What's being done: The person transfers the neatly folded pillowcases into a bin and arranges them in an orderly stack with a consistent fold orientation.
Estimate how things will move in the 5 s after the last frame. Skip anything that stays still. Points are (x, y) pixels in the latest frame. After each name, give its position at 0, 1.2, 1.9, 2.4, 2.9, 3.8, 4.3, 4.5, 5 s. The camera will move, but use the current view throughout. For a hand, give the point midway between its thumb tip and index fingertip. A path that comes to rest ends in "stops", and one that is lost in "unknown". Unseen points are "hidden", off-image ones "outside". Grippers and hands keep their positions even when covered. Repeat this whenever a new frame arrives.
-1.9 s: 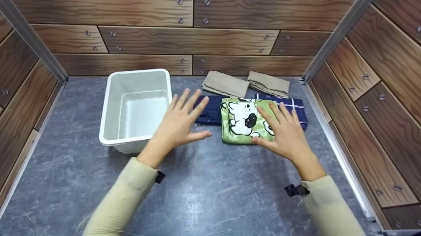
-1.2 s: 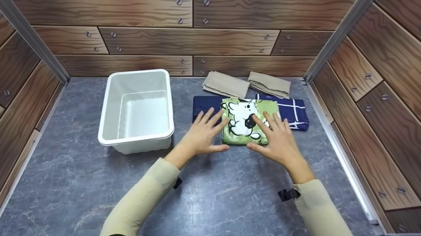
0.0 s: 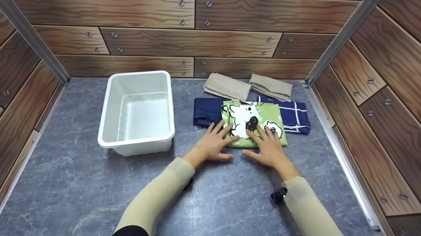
green pillowcase with cartoon dog print: (253, 124) (253, 124) (253, 123) (254, 125) (257, 131) (262, 137) (262, 138) (261, 139) (259, 143)

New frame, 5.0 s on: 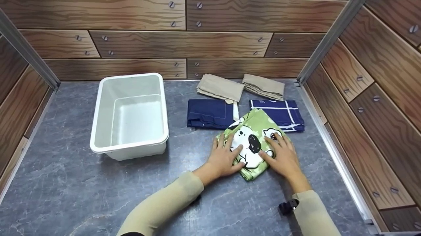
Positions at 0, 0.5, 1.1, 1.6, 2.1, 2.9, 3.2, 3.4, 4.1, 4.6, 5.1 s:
green pillowcase with cartoon dog print: (253, 143) (254, 143) (253, 145) (251, 145) (251, 145) (251, 146) (250, 146) (251, 146) (251, 145) (255, 142) (246, 132)
right hand: (267, 147) (268, 146) (266, 147) (264, 145) (280, 140) (286, 140) (287, 140) (287, 141) (277, 143) (280, 143) (272, 133)

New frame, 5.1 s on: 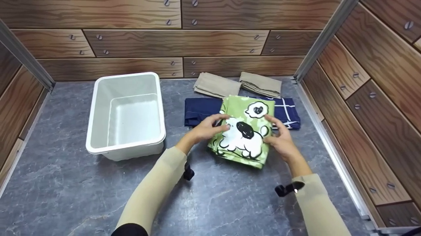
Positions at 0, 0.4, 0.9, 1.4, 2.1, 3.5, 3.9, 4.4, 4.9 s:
green pillowcase with cartoon dog print: (243, 130) (230, 127) (229, 127) (230, 126) (230, 127) (233, 126) (232, 124) (231, 118) (225, 111)
left hand: (235, 125) (223, 124) (222, 124) (222, 124) (221, 123) (223, 125) (223, 123) (221, 116) (215, 109)
right hand: (269, 131) (254, 125) (256, 129) (255, 125) (256, 129) (259, 127) (259, 125) (258, 120) (253, 113)

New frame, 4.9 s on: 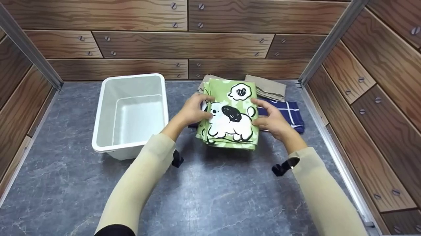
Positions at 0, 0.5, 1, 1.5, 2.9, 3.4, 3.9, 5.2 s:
green pillowcase with cartoon dog print: (229, 113) (219, 110) (208, 109) (199, 105) (171, 95) (161, 95) (152, 97) (138, 101)
left hand: (219, 111) (209, 108) (198, 108) (187, 105) (159, 94) (149, 96) (142, 97) (128, 103)
right hand: (257, 116) (247, 111) (237, 110) (228, 104) (203, 93) (193, 91) (186, 92) (171, 95)

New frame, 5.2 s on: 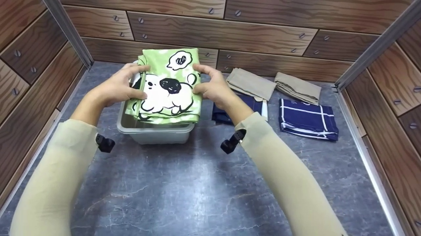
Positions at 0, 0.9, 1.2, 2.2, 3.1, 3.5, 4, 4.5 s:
green pillowcase with cartoon dog print: (166, 86) (161, 91) (160, 92) (159, 93) stops
left hand: (156, 87) (154, 90) (154, 91) (152, 93) (151, 94) stops
right hand: (200, 84) (192, 89) (192, 90) (190, 90) stops

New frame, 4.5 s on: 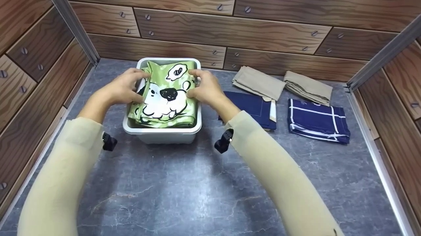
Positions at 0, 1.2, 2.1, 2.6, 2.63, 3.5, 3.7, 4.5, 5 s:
green pillowcase with cartoon dog print: (165, 96) (172, 108) stops
plain navy pillowcase with beige tag: (249, 109) (249, 109) (249, 109) (249, 109) (249, 109) (251, 111) (251, 111) (251, 116) (252, 118)
left hand: (154, 92) (168, 91) (220, 104) (244, 122) (246, 123) (251, 133) (249, 134) stops
right hand: (196, 88) (213, 87) (249, 100) (260, 112) (260, 112) (261, 127) (261, 129) (260, 136) (258, 139)

